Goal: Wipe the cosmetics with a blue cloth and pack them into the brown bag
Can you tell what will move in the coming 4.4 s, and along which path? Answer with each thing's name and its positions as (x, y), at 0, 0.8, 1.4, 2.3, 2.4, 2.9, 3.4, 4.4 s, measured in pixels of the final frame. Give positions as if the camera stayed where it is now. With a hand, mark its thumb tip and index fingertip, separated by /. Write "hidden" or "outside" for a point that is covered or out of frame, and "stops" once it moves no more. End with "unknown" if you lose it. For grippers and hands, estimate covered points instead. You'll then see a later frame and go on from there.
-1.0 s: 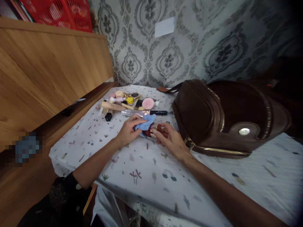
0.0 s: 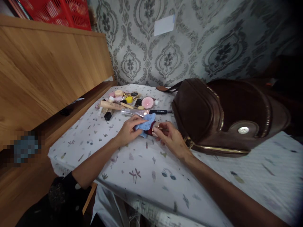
blue cloth: (146, 123) (146, 124) (142, 132) (152, 126) (152, 126) (145, 124) (140, 117) (139, 119)
red jar with copper lid: (152, 129) (156, 125) (154, 127) (161, 132) (161, 132) (155, 134) (163, 129) (231, 82)
left hand: (141, 128)/(150, 122) (143, 129)/(149, 124) (146, 130)/(149, 127) (146, 132)/(155, 130) (145, 132)/(153, 130) (139, 130)/(146, 129) (133, 120)/(138, 118) (223, 130)/(236, 120)
right hand: (153, 128)/(157, 126) (160, 122)/(160, 123) (152, 133)/(159, 116) (153, 136)/(154, 123) (153, 136)/(154, 123) (149, 142)/(151, 129) (154, 138)/(160, 123) (211, 88)/(219, 86)

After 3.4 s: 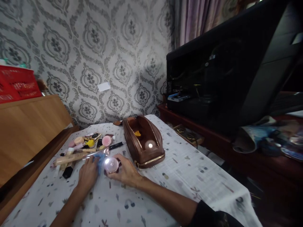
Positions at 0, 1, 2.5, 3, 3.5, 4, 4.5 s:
blue cloth: (99, 160) (96, 165) stops
red jar with copper lid: (112, 165) (134, 122) (126, 128) stops
left hand: (94, 165)/(99, 160) (140, 152)/(142, 144) (136, 153)/(140, 144) (137, 152)/(140, 144) (136, 153)/(139, 144) (137, 154)/(140, 145) (128, 144)/(136, 142)
right hand: (108, 176)/(110, 161) (133, 125)/(137, 123) unknown

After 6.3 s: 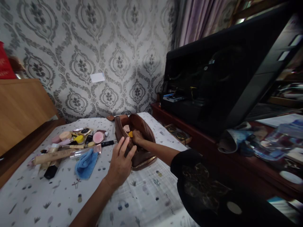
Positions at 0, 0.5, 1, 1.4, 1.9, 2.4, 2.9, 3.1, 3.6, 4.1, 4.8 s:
blue cloth: (86, 163) (86, 163) (86, 163) (90, 162) (80, 168) (80, 166) (80, 165) stops
left hand: (126, 156)/(136, 147) (127, 157)/(136, 146) (111, 158)/(118, 146) (88, 160)/(88, 156) (78, 157)/(79, 159) (79, 157)/(80, 155) (77, 156)/(78, 156) (78, 156)/(78, 157) (80, 157)/(80, 158) (80, 158)/(83, 155) (86, 161)/(86, 158)
right hand: (128, 137)/(131, 134) (127, 135)/(129, 132) (126, 127)/(123, 129) (102, 166)/(97, 167) (98, 163)/(94, 162) (98, 166)/(94, 165) stops

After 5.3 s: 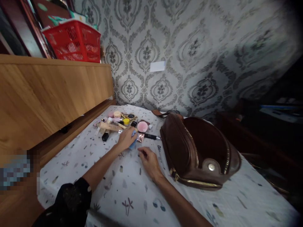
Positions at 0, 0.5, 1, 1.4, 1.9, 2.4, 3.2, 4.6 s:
blue cloth: (134, 140) (133, 135) (132, 131) (132, 127) (126, 144) (139, 154) (135, 150) (136, 153)
round red bottle with white cap: (143, 126) (141, 125) (139, 124) (137, 121) (135, 145) (143, 146) (141, 149) (143, 150)
left hand: (136, 133)/(136, 133) (152, 127)/(154, 126) (150, 124)/(152, 122) (132, 116)/(131, 117) (135, 132)/(135, 133) (144, 139)/(145, 139) (137, 134)/(138, 141) (141, 138)/(143, 142)
right hand: (141, 153)/(137, 151) (142, 153)/(137, 151) (142, 153)/(137, 152) (142, 153)/(137, 152) (140, 152)/(141, 141) (141, 151)/(142, 145) (144, 147)/(144, 141) (141, 147)/(146, 140)

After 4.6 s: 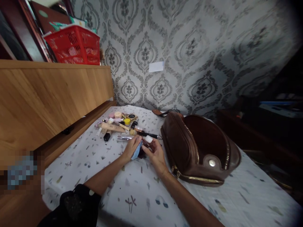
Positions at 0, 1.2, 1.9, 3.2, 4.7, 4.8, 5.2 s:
blue cloth: (137, 151) (139, 147) (145, 147) (138, 146) (145, 148) (144, 147) (141, 146)
left hand: (142, 136)/(144, 141) (145, 148)/(146, 142) (148, 149)/(149, 140) (146, 154)/(142, 141) (148, 158)/(148, 138) (148, 157)/(147, 138) (146, 154)/(142, 141)
right hand: (142, 145)/(147, 138) (151, 141)/(149, 141) (153, 141)/(149, 144) (148, 141)/(146, 141) (148, 140)/(147, 142) (147, 140)/(147, 141) (139, 145)/(144, 139)

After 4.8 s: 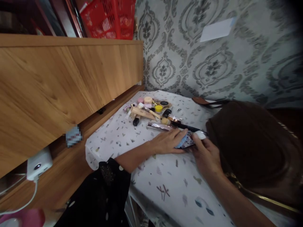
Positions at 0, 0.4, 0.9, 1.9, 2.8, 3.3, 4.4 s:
blue cloth: (183, 141) (178, 139) (177, 133) (176, 135) (168, 127) (165, 134) (174, 131)
round red bottle with white cap: (190, 141) (187, 137) (185, 140) (182, 140) (180, 138) (176, 139) (181, 141)
left hand: (187, 153)/(188, 130) (185, 149)/(179, 133) (186, 139)/(182, 127) (183, 132)/(179, 134) (175, 126)/(173, 130) (176, 124)/(167, 131) (183, 127)/(181, 134)
right hand: (192, 134)/(189, 135) (180, 137)/(185, 131) (182, 138)/(187, 131) (177, 146)/(180, 130) (179, 143)/(178, 131) (173, 145)/(179, 128) (175, 145)/(178, 132)

